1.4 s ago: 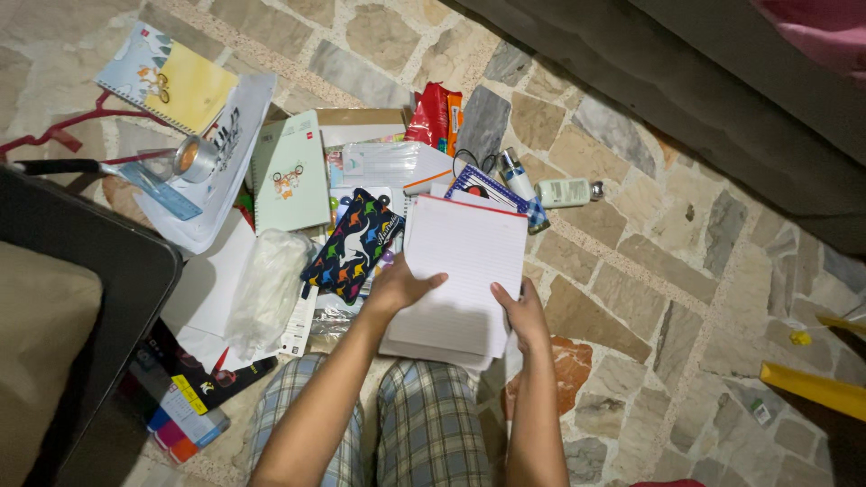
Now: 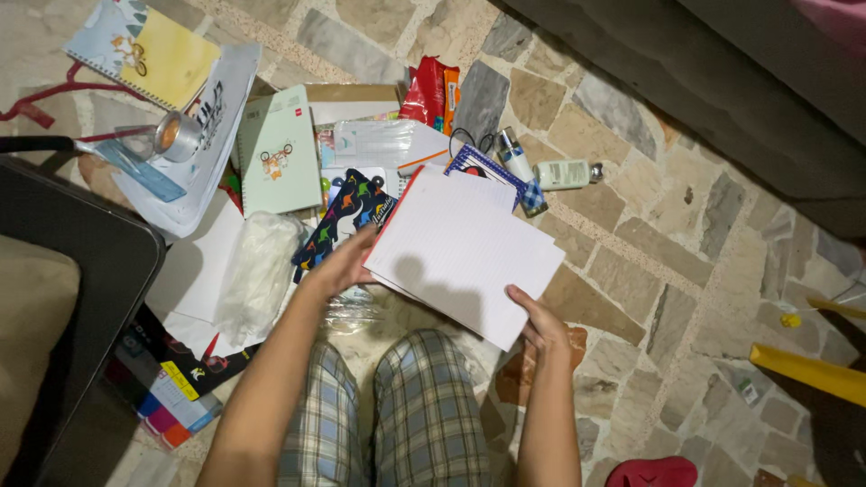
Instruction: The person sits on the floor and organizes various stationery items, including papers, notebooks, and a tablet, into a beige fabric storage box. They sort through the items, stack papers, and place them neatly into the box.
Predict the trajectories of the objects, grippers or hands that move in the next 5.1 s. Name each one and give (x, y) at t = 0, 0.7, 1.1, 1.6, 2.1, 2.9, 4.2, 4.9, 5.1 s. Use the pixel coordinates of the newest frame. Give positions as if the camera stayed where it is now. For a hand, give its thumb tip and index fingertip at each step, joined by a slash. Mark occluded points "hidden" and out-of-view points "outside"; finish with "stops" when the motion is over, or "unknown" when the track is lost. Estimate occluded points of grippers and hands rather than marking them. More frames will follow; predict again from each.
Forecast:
stack of lined paper pads with red binding: (457, 257) (463, 248) (464, 249) (496, 233) (492, 245) (497, 241) outside outside outside
left hand: (371, 227)/(389, 235) (404, 206)/(400, 202) (415, 222)/(387, 218) (427, 230)/(421, 186) (431, 256)/(432, 234) (418, 249)/(422, 225) outside outside outside
right hand: (508, 290)/(513, 285) (504, 260)/(506, 248) (501, 267)/(510, 252) (540, 270)/(553, 249) (530, 275)/(536, 259) (518, 271)/(536, 252) (162, 233)/(139, 262) outside outside

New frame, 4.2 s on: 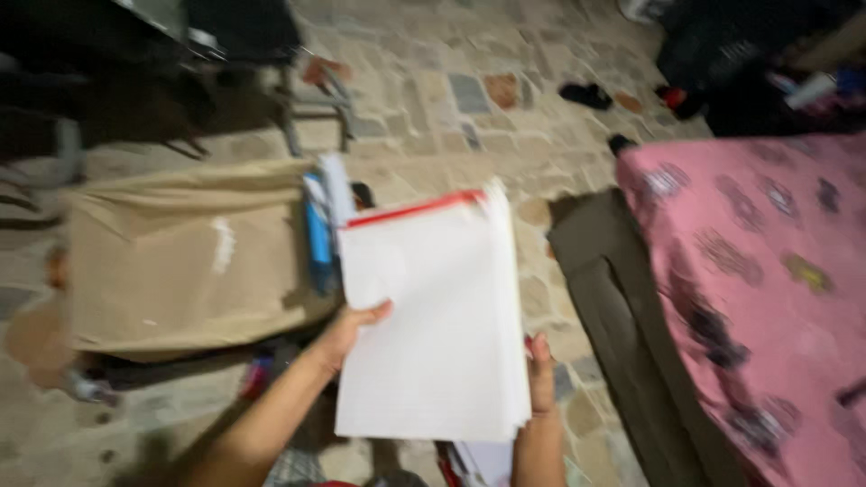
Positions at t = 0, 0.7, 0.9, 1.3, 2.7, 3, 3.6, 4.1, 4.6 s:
stack of lined paper pads with red binding: (426, 322) (281, 233) (297, 223) (313, 222) (292, 216) (303, 224) (306, 223) (318, 237) (316, 235)
left hand: (388, 307)/(400, 298) (269, 244)/(283, 245) (294, 233)/(279, 239) (317, 228)/(314, 235) (310, 217)/(285, 194) (323, 237)/(298, 209) (301, 218)/(313, 229) (321, 235)/(302, 241) (318, 231)/(300, 239)
right hand: (534, 335)/(490, 325) (282, 242)/(304, 205) (293, 232)/(312, 201) (320, 232)/(335, 207) (311, 241)/(316, 222) (317, 248)/(326, 232) (322, 248)/(334, 227) (351, 222)/(367, 215) (346, 219)/(361, 209)

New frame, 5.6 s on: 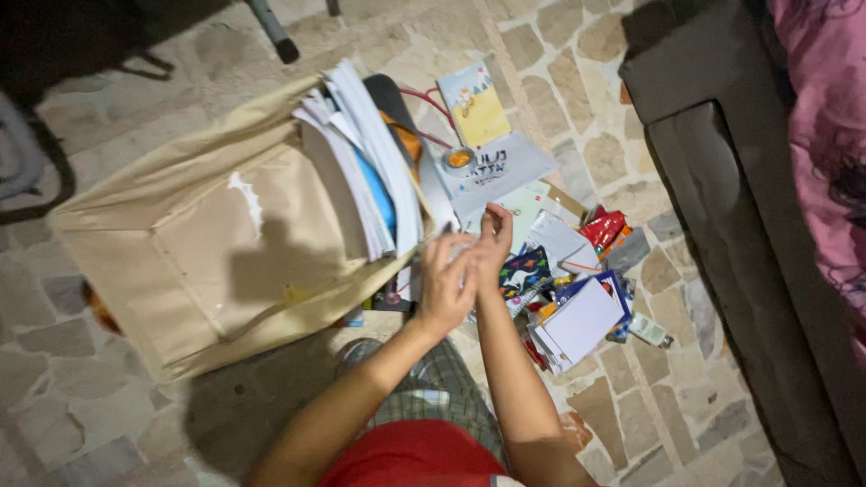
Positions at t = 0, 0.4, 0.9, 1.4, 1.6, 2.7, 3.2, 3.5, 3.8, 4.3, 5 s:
black pouch with colorful kangaroos: (522, 272) (526, 258) (512, 265) (531, 280) (531, 280) (531, 280) (531, 280) (531, 289) (532, 297) (588, 290) (588, 290)
small white lined notepad: (583, 319) (583, 319) (583, 319) (583, 319) (583, 319) (593, 330) (627, 347) (628, 337) (595, 329) (619, 322) (619, 322)
pale green spiral notebook: (521, 210) (521, 210) (521, 210) (521, 210) (521, 210) (521, 210) (521, 210) (521, 210) (521, 210) (521, 210) (490, 214)
left hand: (474, 260)/(481, 249) (487, 314)/(485, 295) (483, 301)/(484, 283) (444, 308)/(438, 294) (443, 306)/(441, 290) (558, 339)/(559, 324) (554, 310)/(568, 298) (557, 301)/(566, 279) (540, 301)/(546, 276) (549, 261)/(548, 231) (520, 234)/(518, 230)
right hand: (486, 218)/(488, 210) (508, 234)/(507, 231) (524, 245)/(525, 241) (506, 249)/(514, 239) (493, 268)/(499, 259) (576, 348)/(594, 353) (620, 375)/(626, 374) (616, 366)/(622, 365) (575, 356)/(595, 359) (567, 290)/(575, 284) (543, 290)/(567, 293)

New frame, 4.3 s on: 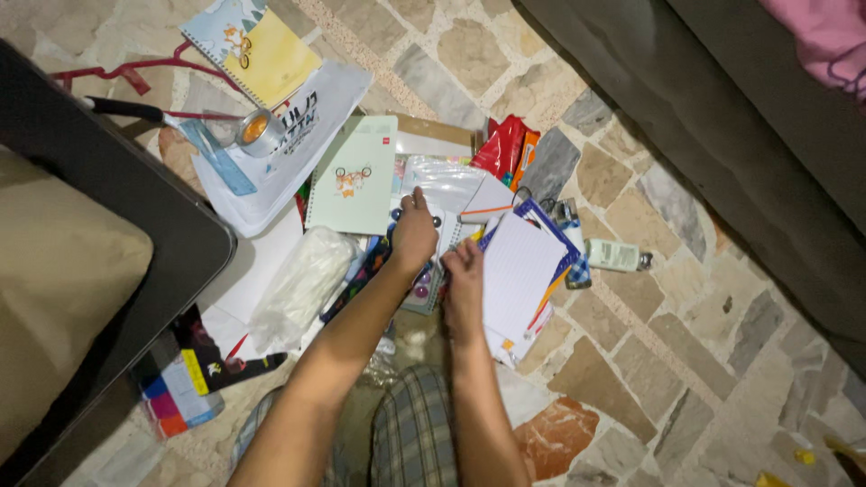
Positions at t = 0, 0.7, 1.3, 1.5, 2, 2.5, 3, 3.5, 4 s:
pale green spiral notebook: (353, 176) (334, 201) stops
thick colorful picture book: hidden (430, 144) (430, 144) (447, 138) (432, 156) (431, 163) (412, 143) (361, 136) hidden
left hand: (430, 226)/(413, 190) (393, 208)/(390, 204) (435, 189)/(433, 167) (438, 184)/(437, 173) (423, 200)/(419, 202) (410, 194)/(400, 169) (418, 230)/(402, 175) (426, 191)/(415, 185) (394, 167)/(384, 143)
right hand: (451, 256)/(467, 242) (432, 267)/(467, 255) (416, 280)/(450, 260) (417, 275)/(448, 254) (417, 273)/(448, 255) (418, 274)/(451, 256) (414, 265)/(449, 237) (431, 256)/(443, 227) (468, 273)/(467, 255)

